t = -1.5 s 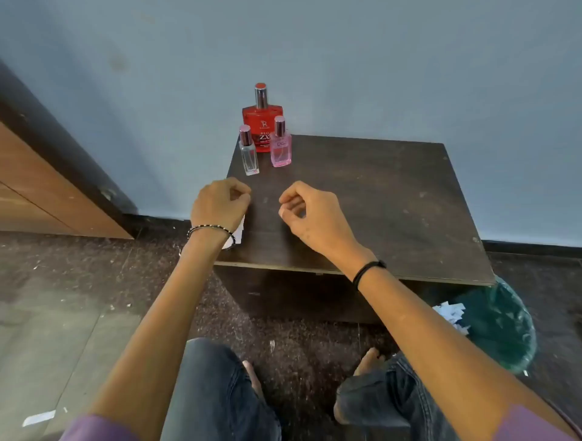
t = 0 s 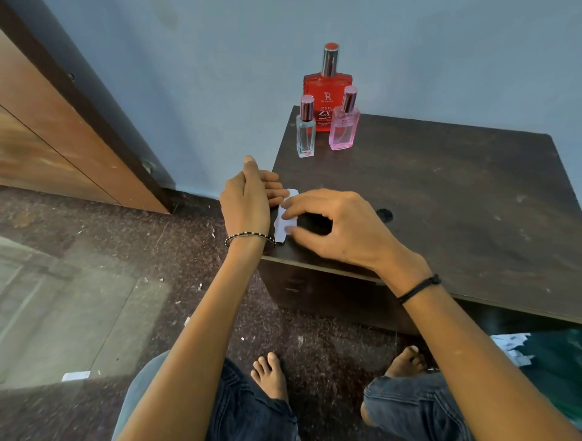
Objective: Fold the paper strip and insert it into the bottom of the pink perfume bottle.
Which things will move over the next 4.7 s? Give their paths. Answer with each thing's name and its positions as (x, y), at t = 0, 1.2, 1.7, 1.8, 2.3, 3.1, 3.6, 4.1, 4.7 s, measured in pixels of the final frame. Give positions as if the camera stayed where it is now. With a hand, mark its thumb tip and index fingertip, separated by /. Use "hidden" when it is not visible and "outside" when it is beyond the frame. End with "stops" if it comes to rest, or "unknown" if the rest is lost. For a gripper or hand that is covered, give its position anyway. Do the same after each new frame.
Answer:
pink perfume bottle: (343, 129) (343, 129) (343, 129) (343, 129) (343, 129) (343, 129) (343, 129) (343, 129) (391, 161)
metallic pink bottle cap: (349, 98) (349, 98) (349, 98) (349, 98) (349, 98) (349, 98) (349, 98) (349, 98) (383, 125)
narrow white paper strip: hidden hidden (289, 208) (291, 200) (311, 180) (336, 163) (330, 181) (335, 181) (354, 180)
left hand: (246, 160)/(279, 181) (245, 157)/(280, 178) (244, 153)/(278, 171) (246, 153)/(279, 175) (263, 154)/(282, 195) (286, 147)/(314, 188) (327, 167)/(335, 174) (332, 165)/(321, 157) (351, 163)/(359, 154)
right hand: (289, 225)/(285, 211) (281, 238)/(285, 223) (299, 195)/(297, 194) (306, 184)/(305, 186) (332, 166)/(331, 166) (363, 149)/(358, 153) (356, 165)/(359, 162) (320, 134)/(353, 115) (370, 161)/(396, 147)

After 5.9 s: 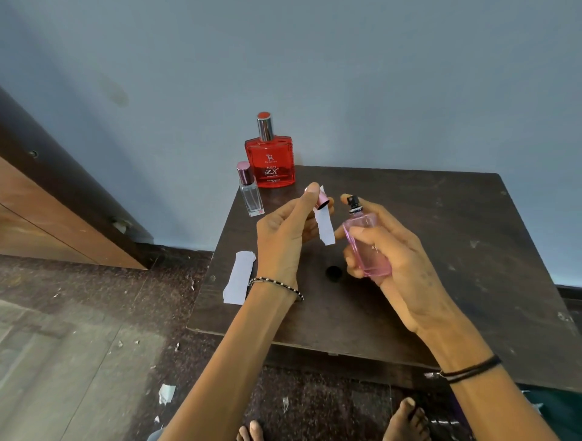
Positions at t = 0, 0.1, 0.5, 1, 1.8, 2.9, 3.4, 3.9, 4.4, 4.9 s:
pink perfume bottle: (366, 244) (364, 247) (358, 243) (346, 247) (347, 250) (355, 247) (367, 231) (361, 230) (357, 239) (378, 224)
metallic pink bottle cap: (322, 199) (323, 199) (327, 203) (320, 204) (319, 207) (313, 208) (321, 205) (334, 204) (336, 203) (363, 185)
narrow white paper strip: (324, 221) (327, 223) (331, 231) (326, 231) (323, 234) (322, 231) (323, 228) (334, 228) (336, 242) (335, 224)
left hand: (316, 188)/(326, 196) (316, 190)/(327, 196) (323, 194)/(336, 204) (315, 198)/(328, 207) (315, 199)/(328, 209) (309, 200)/(322, 209) (315, 199)/(325, 202) (327, 200)/(341, 207) (336, 202)/(348, 207) (327, 208)/(336, 206)
right hand: (348, 227)/(340, 204) (346, 231)/(344, 191) (337, 240)/(341, 202) (326, 245)/(333, 205) (319, 247)/(328, 208) (330, 243)/(344, 200) (346, 228)/(357, 217) (347, 222)/(350, 209) (355, 221)/(360, 218) (381, 212)/(380, 204)

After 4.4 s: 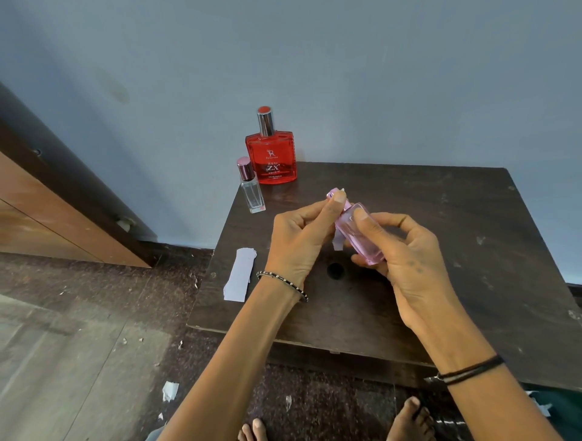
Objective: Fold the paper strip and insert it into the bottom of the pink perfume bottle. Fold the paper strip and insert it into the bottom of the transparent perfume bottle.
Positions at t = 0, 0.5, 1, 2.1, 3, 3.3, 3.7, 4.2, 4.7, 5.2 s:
pink perfume bottle: (360, 235) (382, 220) (383, 213) (329, 175) stops
metallic pink bottle cap: (338, 198) (366, 180) (396, 170) (332, 150) stops
narrow white paper strip: (338, 238) (338, 220) (343, 211) (330, 210) stops
left hand: (339, 198)/(351, 203) (330, 203)/(339, 201) (345, 212)/(337, 195) (336, 199)/(323, 201) (277, 206)/(279, 213) (255, 226)/(257, 232) (249, 243)/(248, 241) (249, 248)/(244, 247) (252, 242)/(244, 246) (235, 265)/(249, 250)
right hand: (358, 217)/(364, 214) (385, 207)/(385, 199) (382, 202)/(394, 184) (319, 178)/(333, 156) (286, 257)/(294, 236) (240, 294)/(249, 253) (238, 298)/(243, 261) (240, 303)/(247, 271) (240, 301)/(246, 267) (250, 283)/(248, 263)

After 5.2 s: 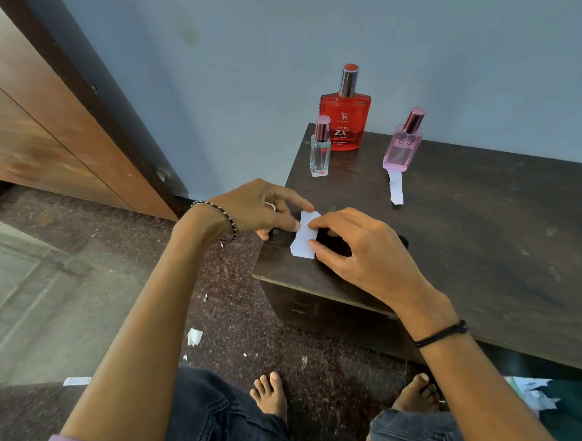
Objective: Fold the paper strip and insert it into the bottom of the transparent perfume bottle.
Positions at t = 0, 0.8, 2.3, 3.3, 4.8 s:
transparent perfume bottle: (320, 156) (320, 156) (320, 156) (320, 156) (404, 200)
metallic pink bottle cap: (323, 128) (323, 128) (323, 128) (323, 128) (408, 156)
wide white paper strip: hidden (316, 234) (331, 206) (350, 185) (370, 184)
stack of white paper strips: (306, 235) (308, 243) (309, 236) (340, 216) (340, 216)
left hand: (300, 224)/(313, 211) (313, 228)/(317, 215) (321, 223)/(304, 215) (327, 157)/(324, 207) (367, 168)/(375, 165)
right hand: (316, 243)/(314, 224) (325, 234)/(315, 219) (337, 200)/(341, 203) (362, 183)/(360, 179) (392, 191)/(394, 185)

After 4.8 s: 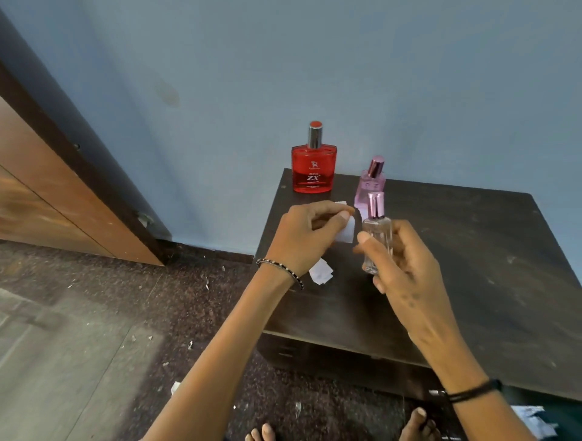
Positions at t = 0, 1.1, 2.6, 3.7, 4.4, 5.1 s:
transparent perfume bottle: (377, 242) (445, 250) (433, 253) (446, 256) (441, 261) (418, 260)
metallic pink bottle cap: (376, 205) (391, 198) (390, 209) (392, 212) (394, 215) (396, 228)
wide white paper strip: (346, 227) (395, 216) (395, 222) (398, 227) (402, 231) (400, 246)
left hand: (342, 213)/(349, 209) (385, 183)/(396, 195) (387, 195)/(396, 207) (389, 199)/(395, 211) (393, 202)/(395, 212) (399, 216)/(398, 229)
right hand: (364, 236)/(366, 229) (454, 220)/(418, 212) (414, 243)/(408, 209) (450, 219)/(399, 224) (436, 223)/(420, 212) (419, 234)/(406, 233)

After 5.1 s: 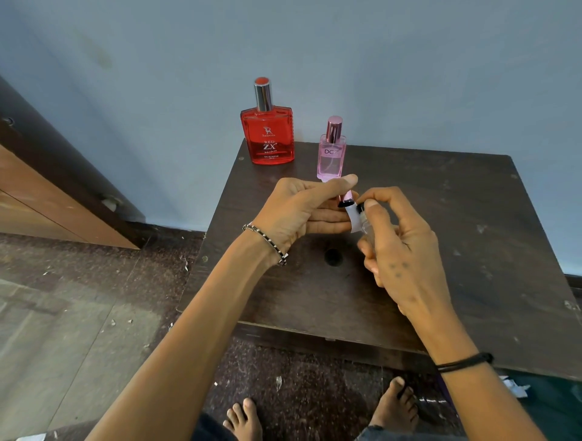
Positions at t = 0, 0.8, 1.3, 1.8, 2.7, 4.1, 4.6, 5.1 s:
transparent perfume bottle: (370, 233) (396, 236) (396, 215) (373, 219) (378, 216) (391, 144) (381, 153) (389, 151)
metallic pink bottle cap: (346, 198) (340, 195) (336, 184) (333, 177) (371, 175) (414, 114) (397, 126) (405, 124)
wide white paper strip: (354, 218) (357, 211) (352, 200) (349, 190) (384, 190) (388, 192) (386, 195) (381, 194)
left hand: (351, 184)/(354, 199) (345, 179)/(352, 194) (336, 171)/(345, 182) (330, 164)/(340, 175) (362, 162)/(373, 181) (379, 188)/(374, 179) (375, 183)/(367, 181) (372, 183)/(366, 170)
right hand: (371, 203)/(357, 203) (407, 193)/(387, 203) (369, 216)/(396, 193) (355, 214)/(369, 189) (368, 206)/(399, 179) (390, 129)/(406, 125) (375, 142)/(395, 134) (382, 141)/(400, 134)

